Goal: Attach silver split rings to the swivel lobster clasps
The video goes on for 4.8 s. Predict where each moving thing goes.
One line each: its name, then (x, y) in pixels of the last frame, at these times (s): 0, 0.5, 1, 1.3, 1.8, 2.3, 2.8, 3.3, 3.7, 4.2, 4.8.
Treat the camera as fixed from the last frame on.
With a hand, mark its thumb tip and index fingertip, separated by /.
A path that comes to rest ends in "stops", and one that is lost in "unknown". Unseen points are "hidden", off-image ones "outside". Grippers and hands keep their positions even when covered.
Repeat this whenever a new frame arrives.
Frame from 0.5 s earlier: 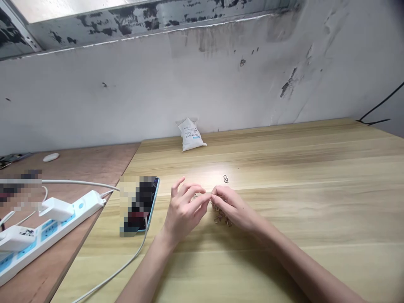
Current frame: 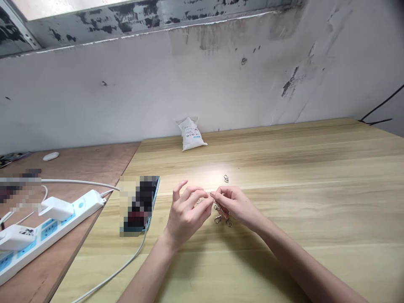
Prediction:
silver swivel lobster clasp: (226, 178) (226, 178) (226, 178) (226, 178) (226, 178) (226, 178) (225, 177) (216, 186) (210, 195) stops
left hand: (208, 199)/(212, 203) (208, 201)/(213, 203) (206, 198)/(210, 203) (205, 197)/(208, 201) (203, 198)/(205, 201) (191, 196)/(191, 199) (192, 194)/(192, 196) (199, 195)/(202, 196) (206, 195)/(210, 194) (207, 197)/(211, 198) (208, 200)/(213, 204)
right hand: (209, 191)/(219, 205) (210, 192)/(217, 208) (210, 194)/(214, 210) (210, 202)/(211, 211) (218, 195)/(211, 197) (217, 203)/(215, 205) (228, 179)/(228, 183) (221, 189)/(219, 190) (211, 194)/(212, 200) (210, 197)/(208, 197) (211, 197)/(210, 196)

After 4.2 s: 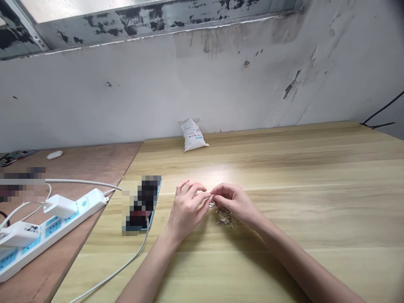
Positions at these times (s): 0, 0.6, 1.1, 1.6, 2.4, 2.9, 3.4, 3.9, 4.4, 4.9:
right hand: (212, 197)/(210, 197) (213, 197)/(211, 196) (214, 195)/(209, 197) (214, 198)/(211, 205) (218, 199)/(215, 205) (215, 199)/(212, 201) (218, 197)/(208, 196) (223, 195)/(209, 195) (212, 201)/(208, 199) (216, 197)/(213, 200)

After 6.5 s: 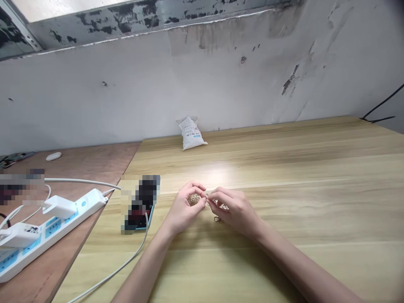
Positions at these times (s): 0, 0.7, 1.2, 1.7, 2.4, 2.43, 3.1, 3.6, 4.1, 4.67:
left hand: (206, 198)/(206, 202) (203, 198)/(204, 200) (199, 192)/(200, 196) (201, 194)/(202, 196) (202, 192)/(202, 191) (202, 192)/(202, 192) (203, 193)/(206, 196) stops
right hand: (212, 200)/(209, 204) (211, 197)/(207, 199) (208, 200)/(207, 202) (207, 199)/(202, 199) (209, 195)/(203, 194) (209, 194)/(203, 194) (211, 193)/(208, 197) (209, 195)/(204, 199) (211, 197)/(207, 200) (211, 197)/(204, 192)

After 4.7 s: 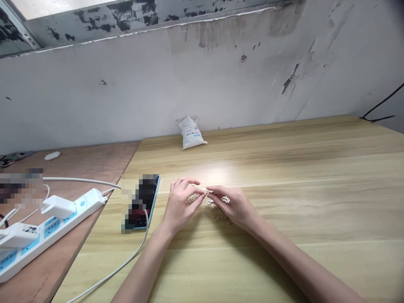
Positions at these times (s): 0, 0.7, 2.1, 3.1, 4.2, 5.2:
right hand: (211, 196)/(204, 191) (210, 195)/(204, 196) (211, 194)/(203, 197) (211, 193)/(204, 198) (212, 195)/(211, 197) (213, 194)/(212, 197)

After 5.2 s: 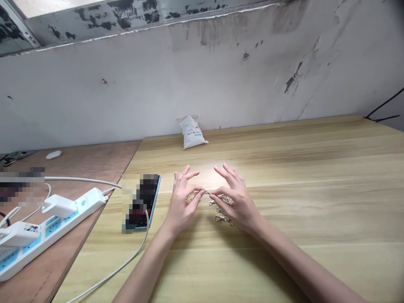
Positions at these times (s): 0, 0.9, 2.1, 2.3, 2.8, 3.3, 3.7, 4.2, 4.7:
left hand: (202, 191)/(206, 193) (202, 191)/(206, 193) (205, 197)/(209, 199) (204, 194)/(209, 195) (205, 197)/(208, 196) (209, 200)/(210, 203) (204, 196)/(204, 199) (211, 201)/(211, 199) (207, 196)/(209, 201)

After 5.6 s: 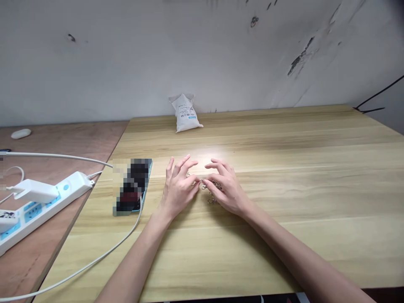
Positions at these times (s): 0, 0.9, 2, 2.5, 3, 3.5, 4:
silver swivel lobster clasp: (202, 180) (208, 175) (205, 174) (205, 174) (206, 173) (213, 166) (213, 166)
small silver split ring: (199, 180) hidden (195, 172) (198, 175) (201, 174) hidden hidden
left hand: (200, 180)/(199, 183) (186, 174)/(188, 172) (187, 173)/(190, 174) (194, 174)/(197, 172) (199, 176)/(199, 176) (195, 177)/(196, 174) (190, 180)/(192, 179)
right hand: (206, 181)/(205, 185) (215, 176)/(212, 174) (213, 176)/(210, 178) (212, 172)/(211, 175) (213, 172)/(213, 175) (220, 165)/(220, 168) (220, 167)/(219, 169)

